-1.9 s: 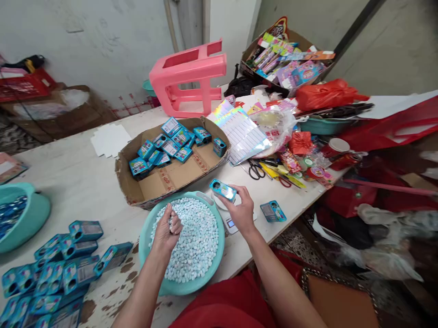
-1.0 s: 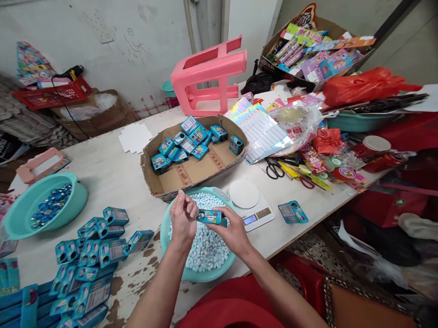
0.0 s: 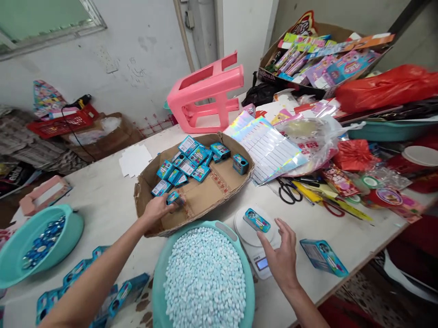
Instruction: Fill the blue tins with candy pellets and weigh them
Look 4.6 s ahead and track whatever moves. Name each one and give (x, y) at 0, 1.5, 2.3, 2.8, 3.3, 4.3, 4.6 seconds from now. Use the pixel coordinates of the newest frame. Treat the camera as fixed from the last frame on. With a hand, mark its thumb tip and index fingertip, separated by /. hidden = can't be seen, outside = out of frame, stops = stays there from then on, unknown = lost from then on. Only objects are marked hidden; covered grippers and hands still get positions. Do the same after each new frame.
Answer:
blue candy tin: (173, 198) outside outside outside outside (194, 318) (196, 320)
left hand: (172, 203)/(168, 199) (174, 280)/(180, 282) (184, 272)/(188, 276) (181, 272)/(185, 278) (164, 261)/(170, 259) (174, 267)/(178, 268) (171, 262)/(178, 268)
right hand: (261, 233)/(274, 219) outside/(203, 308) (198, 321)/(200, 298) (195, 320)/(196, 298) (201, 322)/(207, 295) (195, 308)/(198, 287) (195, 309)/(199, 288)

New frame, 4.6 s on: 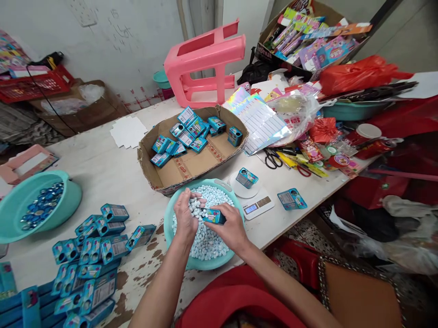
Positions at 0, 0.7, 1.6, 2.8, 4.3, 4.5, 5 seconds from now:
blue candy tin: (246, 179) (246, 179) (246, 179) (246, 179) (248, 175) (249, 176) (229, 196)
blue candy tin: (213, 216) (211, 219) (228, 227) (273, 225) (281, 230) (276, 209) (250, 178)
left hand: (189, 190)/(193, 197) (188, 189)/(194, 198) (191, 196)/(193, 204) (246, 145)/(244, 155) (248, 175)/(247, 170) (249, 175)/(246, 170) (231, 202)/(233, 201)
right hand: (206, 222)/(209, 210) (206, 224)/(208, 210) (226, 237)/(231, 221) (277, 225)/(281, 217) (287, 230)/(289, 223) (280, 207)/(283, 202) (248, 194)/(258, 176)

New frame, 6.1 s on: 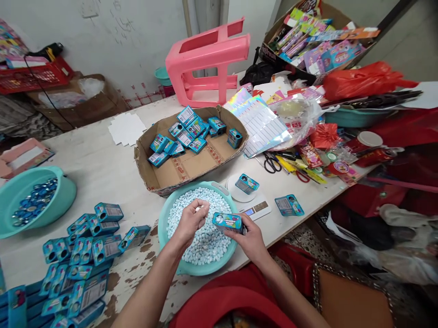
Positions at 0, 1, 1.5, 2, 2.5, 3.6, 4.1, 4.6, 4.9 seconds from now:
blue candy tin: (227, 221) (223, 224) (207, 235) (132, 274) (128, 277) stops
blue candy tin: (247, 184) (247, 184) (247, 184) (247, 184) (251, 188) (215, 224) (219, 221) (249, 180) (247, 180)
blue candy tin: (159, 143) (159, 143) (159, 143) (159, 143) (159, 143) (159, 143) (159, 143) (159, 143) (176, 130)
left hand: (210, 206)/(210, 207) (214, 221)/(216, 210) (207, 249)/(211, 224) (133, 278)/(126, 279) (192, 236)/(189, 225) (188, 195)/(192, 206) (188, 199)/(191, 208) (179, 145)/(177, 135) (183, 132)/(177, 123)
right hand: (226, 231)/(230, 219) (222, 234)/(226, 220) (204, 248)/(207, 233) (244, 207)/(251, 196) (250, 191)/(256, 183) (212, 231)/(212, 217) (220, 228)/(221, 214) (251, 181)/(255, 176) (253, 182)/(262, 173)

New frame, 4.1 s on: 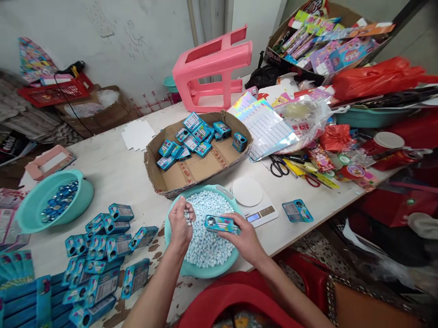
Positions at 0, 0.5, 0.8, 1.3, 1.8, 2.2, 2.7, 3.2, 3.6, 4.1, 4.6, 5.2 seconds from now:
blue candy tin: (221, 224) (253, 184) stops
blue candy tin: (167, 148) (167, 148) (182, 136) (191, 182) (235, 237) (227, 232) (216, 233) (217, 233) (216, 230) (218, 228) (224, 232) (214, 226)
left hand: (190, 202)/(193, 211) (184, 150)/(182, 140) (187, 138)/(182, 129) (203, 184)/(193, 168) (216, 210)/(211, 206) (203, 210)/(202, 216) (195, 206)/(197, 212) (197, 204)/(199, 214) (199, 205)/(202, 208) (196, 198)/(200, 201) (216, 216)/(213, 218) (192, 205)/(194, 209)
right hand: (220, 232)/(222, 218) (254, 185)/(258, 180) (256, 186)/(265, 177) (222, 212)/(231, 190) (232, 245)/(236, 232) (225, 238)/(227, 228) (212, 240)/(212, 228) (212, 237)/(213, 225) (213, 236)/(213, 223) (215, 237)/(218, 224) (221, 237)/(225, 225) (210, 235)/(211, 223)

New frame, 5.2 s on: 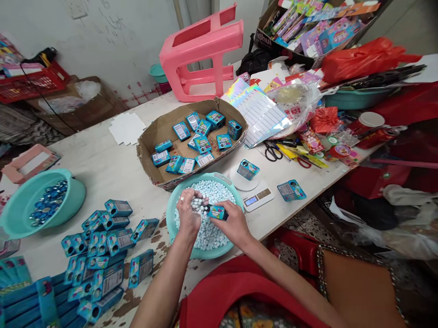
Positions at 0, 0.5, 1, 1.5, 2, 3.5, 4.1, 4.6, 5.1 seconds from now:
blue candy tin: (248, 169) (248, 169) (248, 169) (248, 169) (248, 169) (250, 168) (238, 163) (188, 189) (141, 214)
blue candy tin: (216, 212) (216, 212) (214, 211) (214, 210) (234, 218) (290, 217) (275, 198) (245, 175) (244, 175)
left hand: (194, 191)/(196, 196) (198, 186)/(198, 193) (198, 184)/(199, 195) (201, 184)/(203, 193) (207, 195)/(205, 197) (250, 163)/(245, 165) (232, 168)/(230, 167) unknown
right hand: (214, 219)/(213, 208) (212, 217)/(213, 206) (211, 216)/(212, 204) (213, 216)/(214, 204) (237, 224)/(241, 211) (292, 216)/(296, 210) (273, 198)/(279, 192) (246, 178)/(251, 170) (279, 211)/(279, 207)

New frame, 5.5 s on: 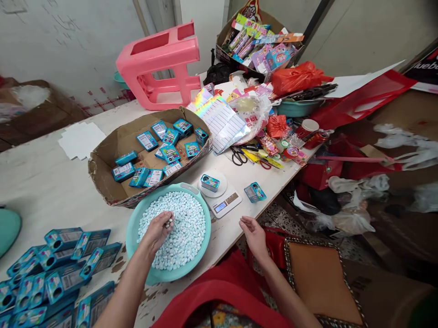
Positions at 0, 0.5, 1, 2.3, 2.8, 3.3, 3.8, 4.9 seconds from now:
blue candy tin: (210, 183) (210, 183) (210, 183) (210, 183) (210, 183) (215, 182) (202, 212) (215, 180)
left hand: (174, 214)/(173, 216) (201, 183)/(204, 183) (205, 179)/(209, 176) (176, 217)/(175, 219) (185, 225)/(187, 225) (176, 219)/(176, 222) (186, 208)/(190, 211) (181, 218)/(182, 219)
right hand: (241, 222)/(242, 219) (240, 218)/(240, 215) (243, 217)/(244, 215) (238, 226)/(239, 223) (232, 214)/(233, 212) (214, 186)/(218, 180) (202, 217)/(203, 205) (238, 202)/(241, 196)

